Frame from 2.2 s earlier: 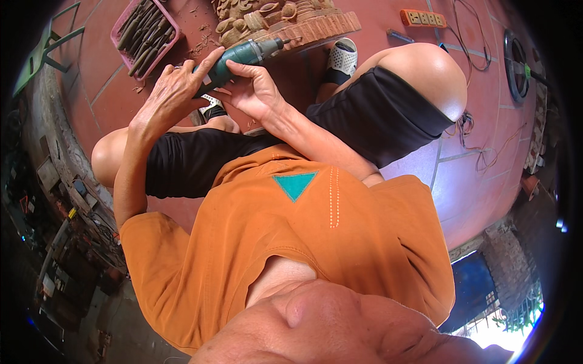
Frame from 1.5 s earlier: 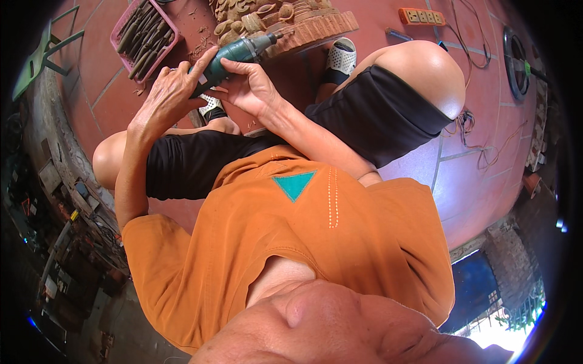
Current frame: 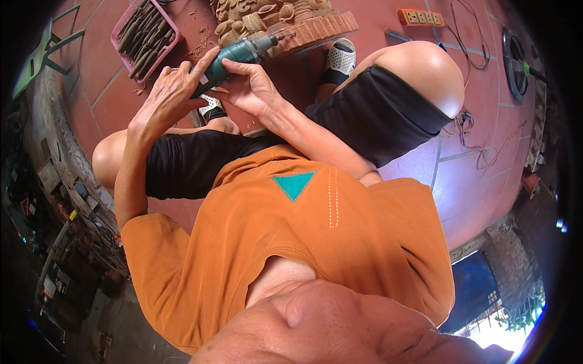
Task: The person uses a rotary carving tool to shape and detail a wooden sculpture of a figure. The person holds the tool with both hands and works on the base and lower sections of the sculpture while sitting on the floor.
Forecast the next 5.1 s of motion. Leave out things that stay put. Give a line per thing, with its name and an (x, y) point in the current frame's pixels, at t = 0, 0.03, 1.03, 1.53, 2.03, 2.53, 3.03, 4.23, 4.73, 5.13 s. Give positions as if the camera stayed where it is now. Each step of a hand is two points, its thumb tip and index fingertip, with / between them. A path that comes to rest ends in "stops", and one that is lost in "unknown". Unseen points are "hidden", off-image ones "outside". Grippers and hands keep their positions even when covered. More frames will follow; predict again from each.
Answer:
green rotary carving tool: (230, 58) (231, 59) (229, 54) (233, 59) (233, 57) (231, 56) (225, 55) (219, 49) (228, 56) (231, 57)
left hand: (198, 99)/(217, 48) (199, 100)/(217, 49) (197, 97)/(215, 45) (199, 99)/(219, 48) (198, 99)/(216, 46) (207, 98)/(217, 43) (200, 104)/(210, 38) (193, 95)/(210, 36) (201, 97)/(222, 40) (204, 95)/(225, 42)
right hand: (225, 61)/(219, 56) (225, 62)/(219, 57) (225, 57)/(217, 53) (227, 61)/(220, 57) (227, 59)/(218, 55) (228, 56)/(221, 50) (225, 52)/(215, 45) (211, 52)/(206, 49) (220, 57)/(214, 51) (223, 58)/(217, 51)

